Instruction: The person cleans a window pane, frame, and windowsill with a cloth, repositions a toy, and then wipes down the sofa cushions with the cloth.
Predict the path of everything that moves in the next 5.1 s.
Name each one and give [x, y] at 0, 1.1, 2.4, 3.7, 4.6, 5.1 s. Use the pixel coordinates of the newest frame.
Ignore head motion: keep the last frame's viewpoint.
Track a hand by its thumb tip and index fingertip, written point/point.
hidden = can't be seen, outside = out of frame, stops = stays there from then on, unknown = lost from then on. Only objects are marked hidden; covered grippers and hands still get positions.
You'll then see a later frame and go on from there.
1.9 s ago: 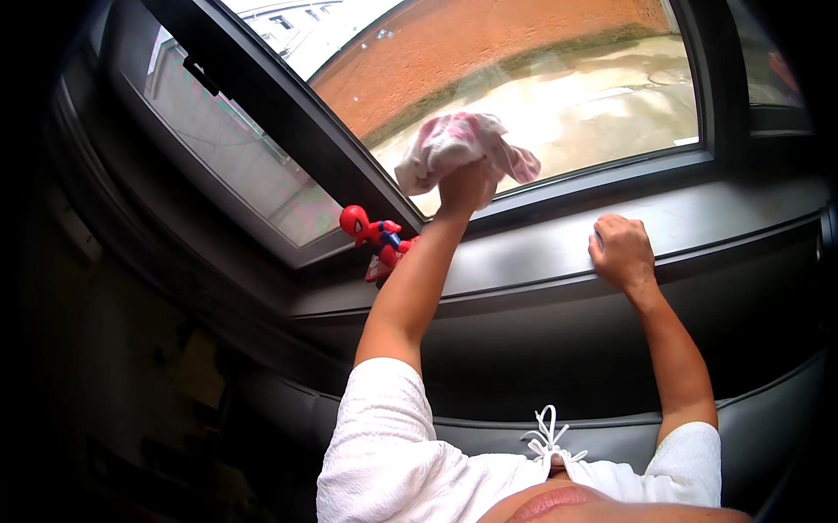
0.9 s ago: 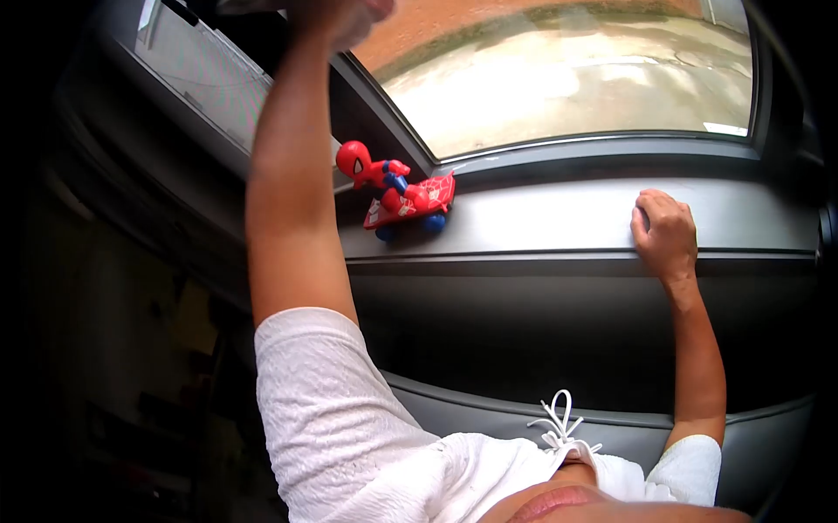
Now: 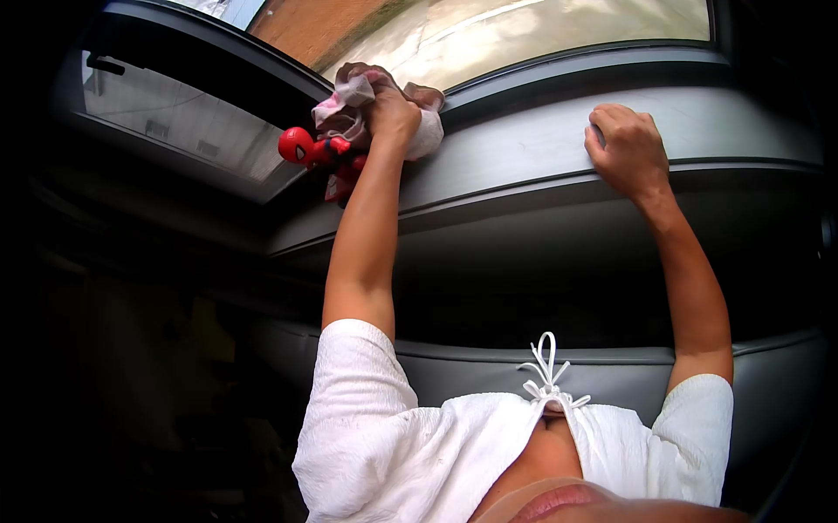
pink and white cloth: [373, 110] [449, 105] [340, 251] [367, 256] [509, 191] [513, 202]
Spider-Man skateboard toy: [330, 160] [330, 160] [330, 160] [393, 155] [581, 59] [612, 47]
left hand: [401, 98]/[369, 74] [462, 114]/[453, 85] [325, 218]/[301, 193] [359, 215]/[358, 179] [548, 120]/[526, 98] [537, 177]/[532, 164]
right hand: [593, 127]/[600, 129] [597, 129]/[600, 120] [596, 129]/[600, 121] [580, 134]/[597, 148] [589, 162]/[579, 142] [589, 127]/[578, 100]

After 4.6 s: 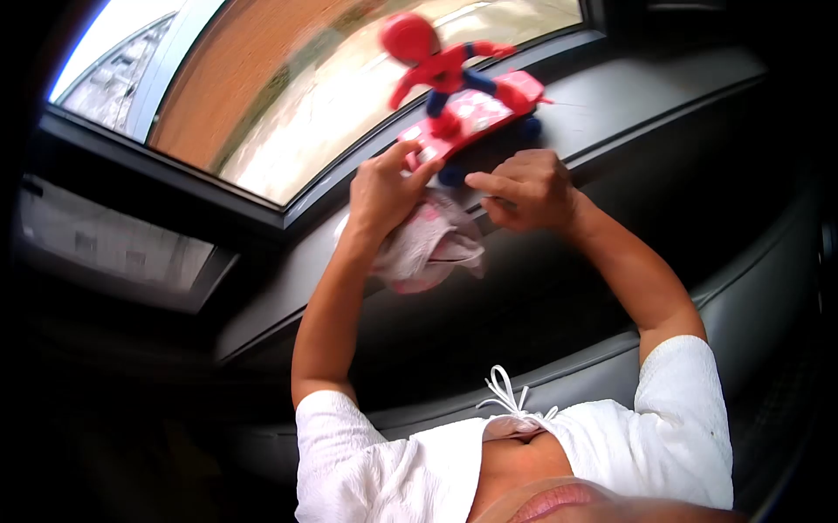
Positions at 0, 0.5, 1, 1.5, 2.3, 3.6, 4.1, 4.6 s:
pink and white cloth: [422, 243] [418, 256] [402, 181] [246, 310] [306, 220] [304, 218] [312, 228] [310, 224]
Spider-Man skateboard toy: [458, 94] [491, 72] stops
left hand: [441, 164]/[418, 147] [436, 225]/[426, 215] [400, 194]/[386, 187] [247, 314]/[245, 316] [295, 226]/[277, 210] [307, 220]/[290, 209] [307, 232]/[298, 224] [304, 224]/[287, 209]
right hand: [489, 192]/[473, 176] [481, 158]/[464, 136] stops

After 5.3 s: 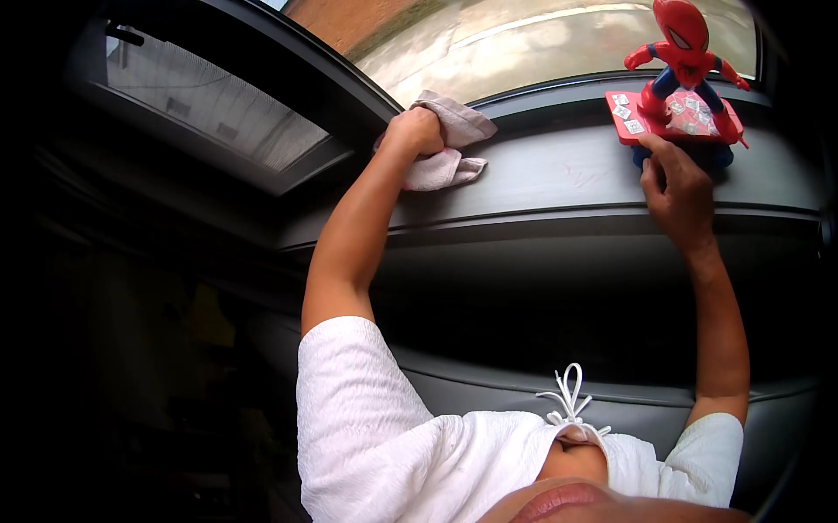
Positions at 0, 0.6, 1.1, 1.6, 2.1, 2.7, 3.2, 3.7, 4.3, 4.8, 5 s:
pink and white cloth: [441, 141] [423, 225] [380, 157] [344, 142] [377, 186] [563, 153] [314, 256] [523, 181] [410, 226] [319, 253] [371, 219]
left hand: [437, 145]/[425, 135] [432, 229]/[427, 206] [373, 149]/[341, 108] [335, 129]/[325, 134] [380, 176]/[367, 169] [577, 144]/[585, 123] [311, 242]/[310, 242] [516, 196]/[529, 168] [413, 232]/[410, 223] [305, 243]/[302, 236] [356, 223]/[354, 203]

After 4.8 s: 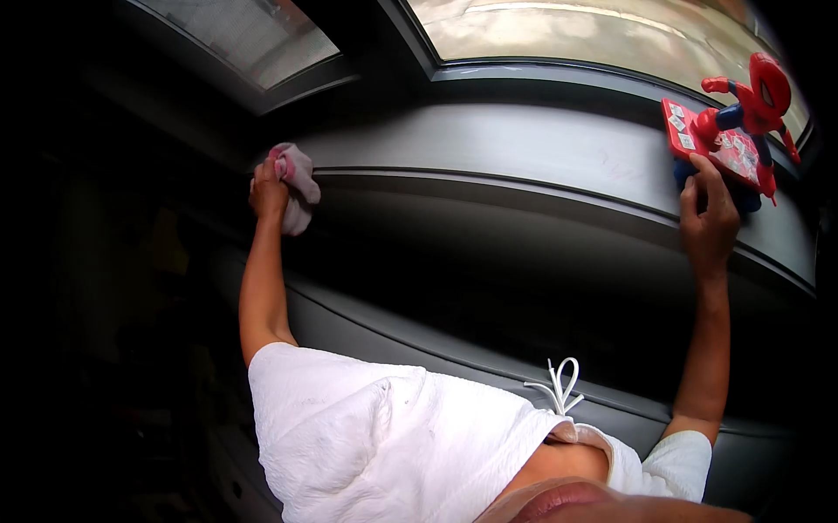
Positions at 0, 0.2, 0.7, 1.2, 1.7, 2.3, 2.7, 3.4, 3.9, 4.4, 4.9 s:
pink and white cloth: [292, 183] [366, 153] [397, 142] [389, 142] [390, 142] [397, 139] [399, 141] [394, 139] [388, 140] [389, 140] [319, 65]
left hand: [278, 170]/[276, 161] [347, 154]/[351, 131] [388, 138]/[393, 117] [392, 135]/[385, 115] [388, 134]/[387, 117] [391, 134]/[386, 113] [391, 135]/[389, 113] [395, 134]/[392, 120] [399, 137]/[391, 128] [398, 134]/[395, 116] [315, 52]/[307, 24]
right hand: [692, 175]/[694, 148] [691, 179]/[693, 151] [695, 181]/[695, 170] [710, 182]/[712, 170] [513, 242]/[518, 231] [515, 260]/[517, 250] [473, 284]/[477, 269] [465, 298]/[471, 275] [514, 256]/[522, 246] [424, 121]/[439, 122] [438, 128]/[445, 139]

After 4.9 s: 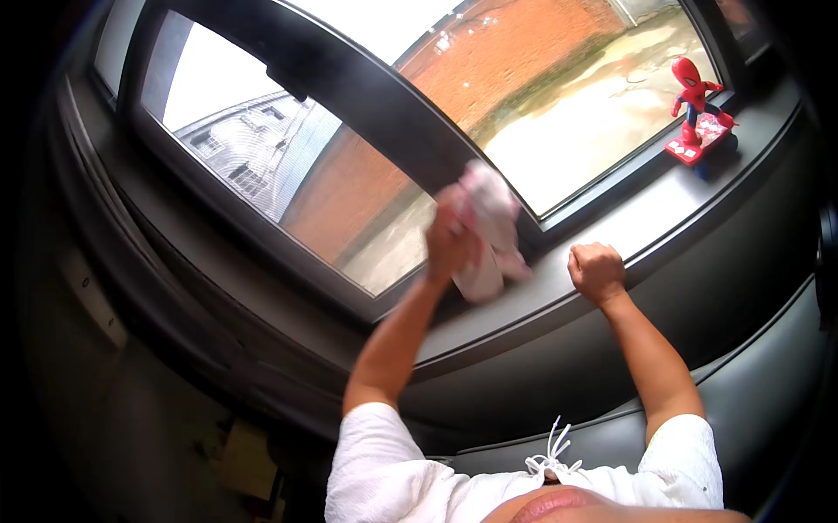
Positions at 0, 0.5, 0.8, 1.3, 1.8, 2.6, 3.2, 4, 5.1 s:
pink and white cloth: [481, 229] [368, 87] [419, 118] [522, 211] [404, 193] [414, 168] [499, 258] [525, 258] [449, 243]
left hand: [475, 218]/[460, 197] [395, 69]/[377, 54] [460, 115]/[447, 97] [559, 221]/[547, 206] [414, 182]/[399, 191] [433, 156]/[406, 145] [491, 262]/[499, 242] [527, 278]/[534, 263] [448, 251]/[446, 232]

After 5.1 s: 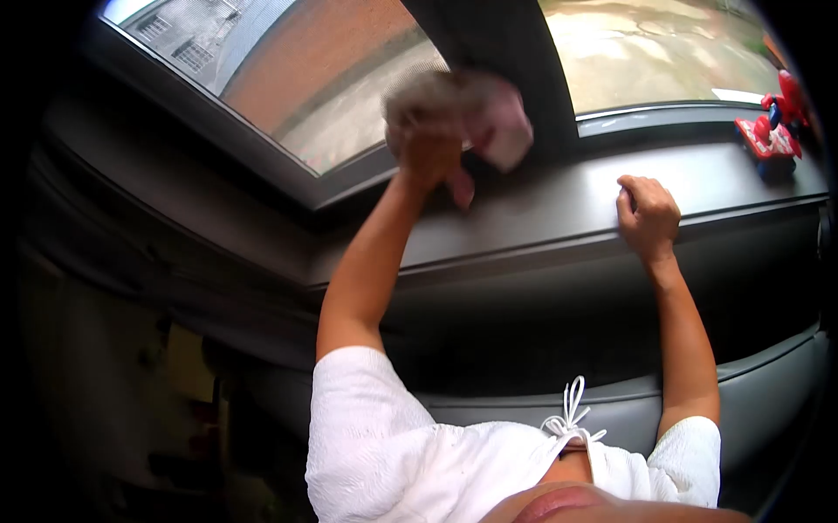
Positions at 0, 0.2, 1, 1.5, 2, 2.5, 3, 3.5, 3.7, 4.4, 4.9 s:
pink and white cloth: [461, 120] [455, 158] [345, 59] [337, 205] [212, 131] [336, 231] [348, 226] [387, 218] [270, 174] [257, 210] [279, 187]
left hand: [456, 131]/[460, 104] [466, 178]/[474, 144] [376, 63]/[368, 44] [335, 211]/[341, 206] [236, 120]/[230, 96] [349, 240]/[332, 224] [355, 223]/[341, 201] [392, 219]/[384, 197] [272, 162]/[254, 151] [250, 187]/[236, 164] [279, 177]/[292, 148]

